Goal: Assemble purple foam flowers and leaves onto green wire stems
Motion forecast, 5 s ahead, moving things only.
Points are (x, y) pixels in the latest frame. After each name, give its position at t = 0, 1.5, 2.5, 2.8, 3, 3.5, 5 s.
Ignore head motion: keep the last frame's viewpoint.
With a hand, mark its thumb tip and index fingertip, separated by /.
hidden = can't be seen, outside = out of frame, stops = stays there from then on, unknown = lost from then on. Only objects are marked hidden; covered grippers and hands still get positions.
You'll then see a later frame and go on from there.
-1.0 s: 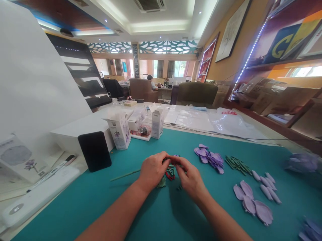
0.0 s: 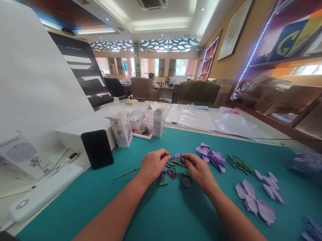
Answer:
left hand: (169, 156)/(169, 159) (170, 156)/(170, 160) (171, 158)/(172, 161) (172, 158)/(172, 161) (171, 158)/(172, 160) (171, 159)/(171, 161) (173, 152)/(174, 154)
right hand: (185, 159)/(180, 157) (178, 172)/(170, 168) (181, 165)/(174, 163) (188, 159)/(182, 158) (188, 162)/(183, 163) (180, 171)/(180, 175) (175, 147)/(176, 142)

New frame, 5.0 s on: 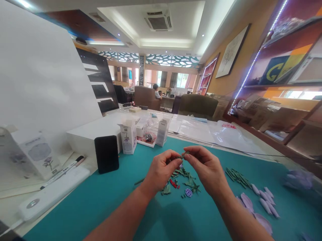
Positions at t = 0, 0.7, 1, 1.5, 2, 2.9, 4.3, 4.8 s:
long green stem: (156, 173) (152, 169) (151, 171) (150, 171) (149, 172) (151, 172) (154, 173) (156, 174)
tiny green connector peg: (183, 157) (163, 145) (162, 144) (161, 143) (159, 143) (161, 144) (166, 147) (177, 152)
left hand: (182, 160)/(182, 161) (163, 146)/(164, 148) (162, 145)/(162, 148) (161, 143)/(162, 148) (159, 142)/(162, 149) (164, 145)/(166, 152) (167, 148)/(167, 157) (176, 150)/(177, 157)
right hand: (184, 155)/(184, 151) (164, 141)/(166, 141) (163, 142)/(165, 140) (162, 143)/(163, 142) (161, 142)/(162, 143) (165, 144)/(163, 146) (168, 144)/(168, 147) (181, 151)/(177, 150)

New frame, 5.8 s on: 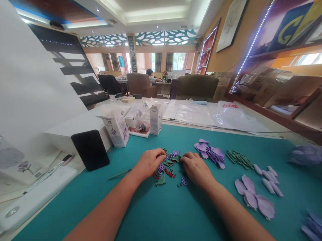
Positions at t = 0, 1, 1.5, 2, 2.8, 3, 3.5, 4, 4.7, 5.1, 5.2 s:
left hand: (166, 156)/(167, 160) (166, 157)/(167, 160) (166, 157)/(167, 160) (164, 156)/(165, 158) (164, 156)/(166, 158) (165, 157)/(166, 159) (166, 158)/(168, 160) (166, 159)/(168, 160) (170, 162)/(173, 162) stops
right hand: (186, 162)/(180, 162) (188, 163)/(183, 164) (186, 163)/(180, 164) (177, 169)/(167, 162) (177, 169)/(173, 170) (177, 170)/(176, 173) (183, 173)/(181, 174) (183, 172)/(181, 173) (177, 161)/(174, 163) stops

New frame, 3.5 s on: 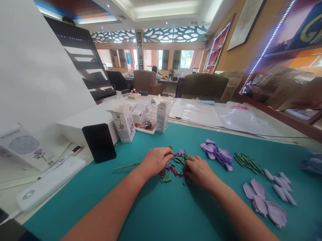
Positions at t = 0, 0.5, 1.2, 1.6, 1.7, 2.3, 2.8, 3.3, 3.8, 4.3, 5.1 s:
long green stem: (142, 163) (142, 162) (147, 161) (148, 160) (149, 160) (148, 159) (148, 159) (148, 160) (152, 160) (153, 163) (153, 164)
left hand: (172, 156)/(174, 157) (173, 156)/(174, 158) (177, 160)/(179, 159) (178, 161)/(180, 161) (178, 161)/(179, 161) (179, 162)/(179, 164) (178, 163)/(178, 165) (179, 164)/(179, 167) (172, 161)/(178, 159) (170, 161)/(179, 157) (173, 162)/(180, 158)
right hand: (189, 172)/(186, 173) (189, 171)/(187, 172) (184, 159)/(180, 161) (183, 159)/(179, 161) (183, 159)/(180, 161) (184, 160)/(181, 164) (184, 161)/(181, 165) (183, 163)/(180, 166) (189, 156)/(186, 158) (189, 154)/(186, 156) (188, 155)/(186, 160)

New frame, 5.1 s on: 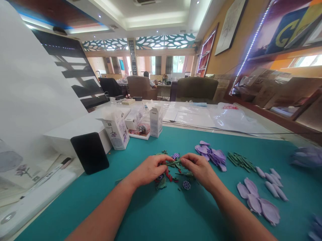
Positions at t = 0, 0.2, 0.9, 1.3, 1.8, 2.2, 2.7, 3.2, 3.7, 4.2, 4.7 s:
long green stem: (147, 171) (147, 171) (145, 173) (141, 173) (139, 171) (136, 173) (136, 173) (136, 173) (136, 174) (137, 174) (138, 177)
short green stem segment: (175, 162) (175, 161) (175, 162) (168, 159) hidden hidden hidden hidden hidden hidden (170, 166)
left hand: (167, 167)/(174, 162) (167, 167)/(174, 162) (169, 169)/(175, 164) (161, 165)/(170, 159) (159, 162)/(166, 156) (161, 161)/(166, 156) (160, 162)/(166, 157) (160, 147)/(167, 158) (163, 152)/(166, 159) (164, 152)/(167, 159) (170, 167)/(173, 169)
right hand: (181, 160)/(180, 164) (180, 160)/(179, 164) (179, 159)/(179, 166) (186, 156)/(183, 158) (171, 178)/(163, 179) (168, 185)/(168, 189) (167, 186)/(159, 187) (165, 183)/(168, 191) (172, 177)/(169, 179) (173, 174)/(169, 178) (176, 164)/(175, 168)

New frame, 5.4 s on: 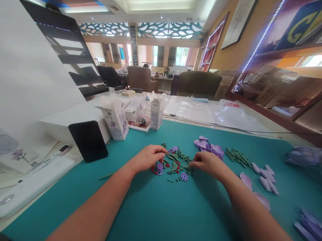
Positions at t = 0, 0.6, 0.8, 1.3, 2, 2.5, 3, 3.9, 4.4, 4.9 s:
green star-shaped leaf sepal: (191, 167) (189, 157) (185, 156) (177, 156) (175, 157) stops
right hand: (191, 163)/(195, 166) (189, 150)/(187, 151) (185, 152)/(183, 151) (179, 155)/(179, 153) (178, 156)/(179, 157) (178, 156)/(179, 159) (178, 157)/(179, 160) (177, 158)/(177, 160) (177, 154)/(174, 154) (178, 154)/(173, 154)

